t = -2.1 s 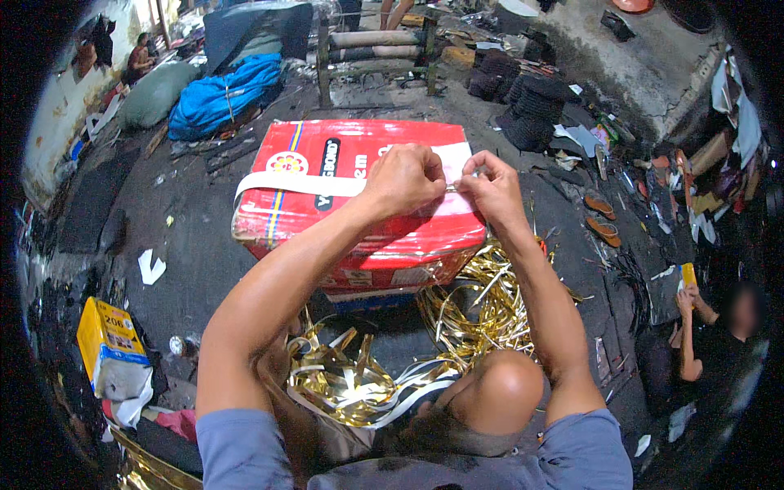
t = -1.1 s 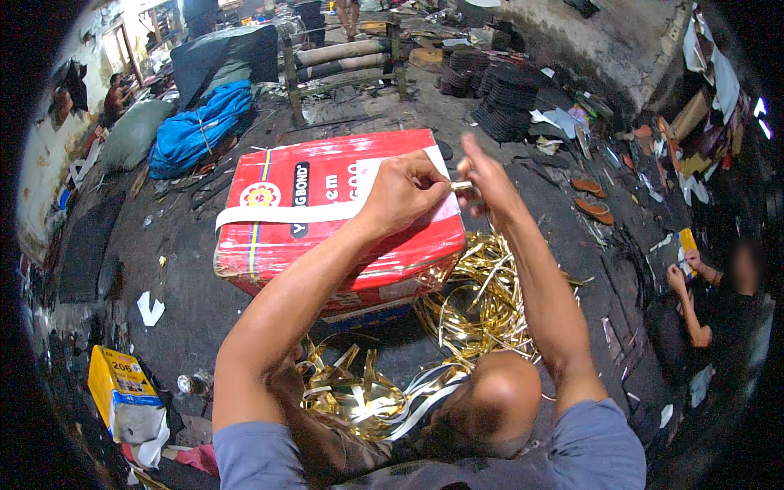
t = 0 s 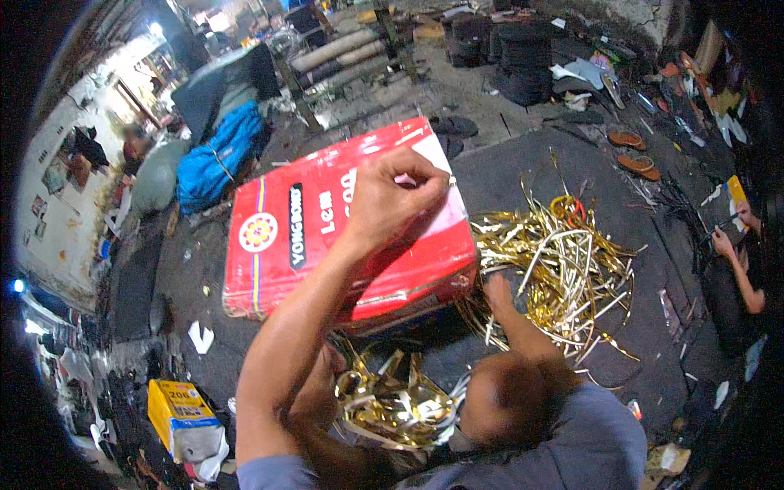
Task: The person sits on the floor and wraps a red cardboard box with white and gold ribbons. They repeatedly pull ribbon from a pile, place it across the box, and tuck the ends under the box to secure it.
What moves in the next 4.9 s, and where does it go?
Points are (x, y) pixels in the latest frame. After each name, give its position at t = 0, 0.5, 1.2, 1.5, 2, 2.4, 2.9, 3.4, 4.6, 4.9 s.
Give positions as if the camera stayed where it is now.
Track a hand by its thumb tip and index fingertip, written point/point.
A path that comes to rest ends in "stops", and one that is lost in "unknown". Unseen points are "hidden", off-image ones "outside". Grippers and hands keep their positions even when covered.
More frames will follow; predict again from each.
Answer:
white and gold ribbon strip: (470, 230) (484, 224) (528, 258) hidden hidden hidden hidden hidden hidden hidden
white and gold ribbon strip: hidden hidden hidden hidden (458, 357) (427, 315) (303, 239) (298, 240) (296, 234) (291, 237)
left hand: (444, 179)/(442, 184) (456, 185)/(469, 174) (479, 217)/(470, 161) (484, 335)/(475, 321) (461, 359)/(463, 358) (415, 355)/(420, 297) (205, 249)/(202, 246) (436, 197)/(426, 179) (433, 193)/(431, 189) (436, 192)/(434, 188)
right hand: (486, 275)/(487, 277) (504, 279)/(506, 280) (527, 279)/(532, 277) (561, 268)/(560, 273) (597, 270)/(597, 261) (531, 306)/(508, 285) (431, 183)/(436, 176) (446, 194)/(445, 167) (458, 182)/(462, 171) (456, 162)/(471, 175)

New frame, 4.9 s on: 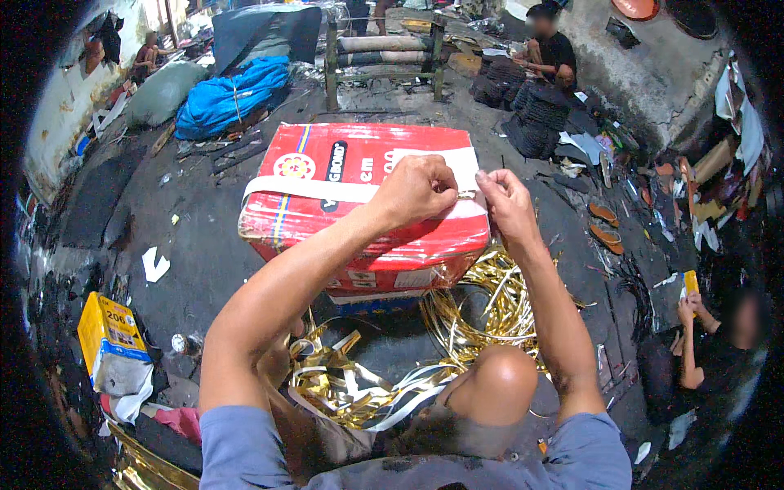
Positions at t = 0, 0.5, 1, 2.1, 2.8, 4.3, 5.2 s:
white and gold ribbon strip: (312, 189) (326, 194) (330, 186) (445, 236) (443, 242) hidden hidden
left hand: (455, 193)/(453, 190) (470, 190)/(466, 193) (466, 190)/(466, 191) (459, 188)/(459, 187) (456, 194)/(466, 189) (320, 339)/(317, 325) (416, 357)/(420, 313)
right hand: (475, 176)/(481, 190) (481, 184)/(482, 200) (477, 153)/(477, 174) (437, 273)/(439, 274) (445, 296)/(448, 301) (545, 326)/(543, 330) (461, 334)/(462, 308)

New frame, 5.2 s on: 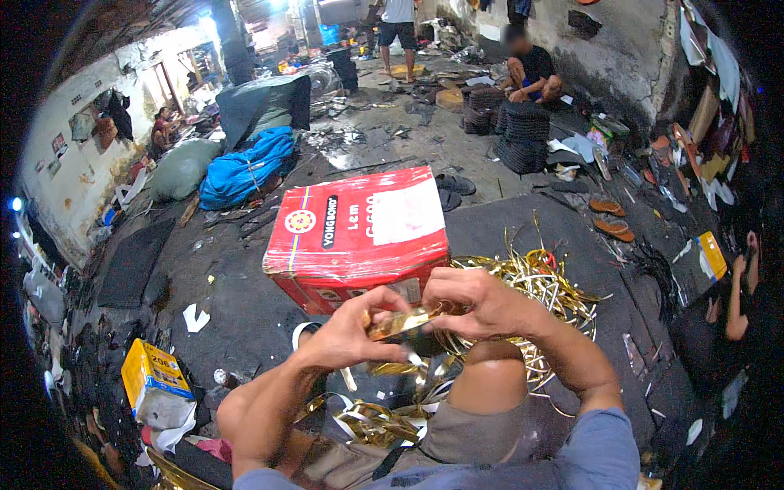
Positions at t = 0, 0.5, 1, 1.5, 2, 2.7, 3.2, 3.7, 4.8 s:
white and gold ribbon strip: (399, 326) (371, 285) (342, 282) (317, 244) (320, 236) (319, 231) (318, 231) (323, 237) (340, 244)
left hand: (402, 348)/(401, 313) (326, 348)/(324, 351) (339, 298)/(342, 294) (348, 215)/(344, 191) (426, 220)/(426, 214) (427, 216)/(422, 215) (423, 216)/(421, 214) (430, 211)/(427, 214) (434, 210)/(432, 210)
right hand: (432, 322)/(429, 301) (489, 186)/(495, 183) (410, 239)/(415, 236) (425, 216)/(427, 208) (434, 220)/(439, 214) (433, 218)/(438, 211) (439, 211)/(443, 206) (440, 204)/(449, 218) (446, 252)/(445, 258)

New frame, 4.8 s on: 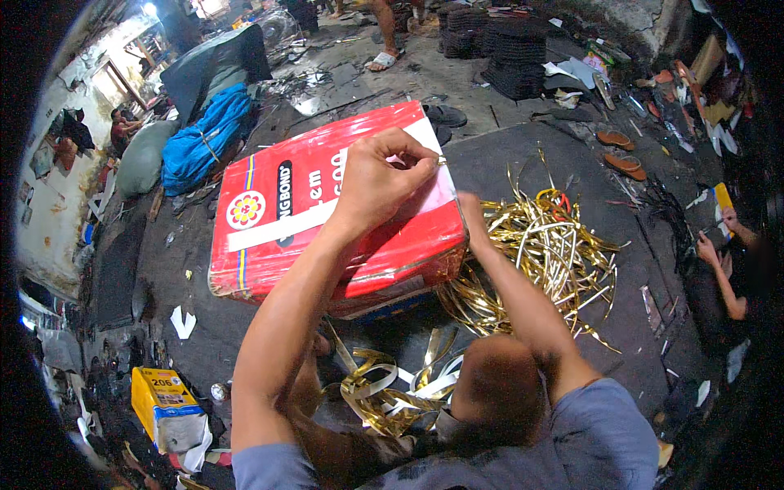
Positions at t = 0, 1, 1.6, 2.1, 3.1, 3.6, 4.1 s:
white and gold ribbon strip: (309, 218) (448, 213) (457, 217) (476, 239) hidden hidden hidden
white and gold ribbon strip: hidden hidden hidden hidden (489, 359) (356, 361) (266, 232)
left hand: (429, 163)/(426, 163) (427, 163)/(429, 161) (425, 168)/(433, 163) (435, 183)/(446, 159) (487, 381)/(479, 377) (300, 388)/(301, 373) (360, 177)/(356, 146)
right hand: (444, 201)/(443, 208) (467, 260)/(478, 260) (486, 263)/(496, 262) (500, 263)/(504, 263) (516, 353)/(491, 324) (533, 263)/(544, 256) (404, 171)/(404, 151)

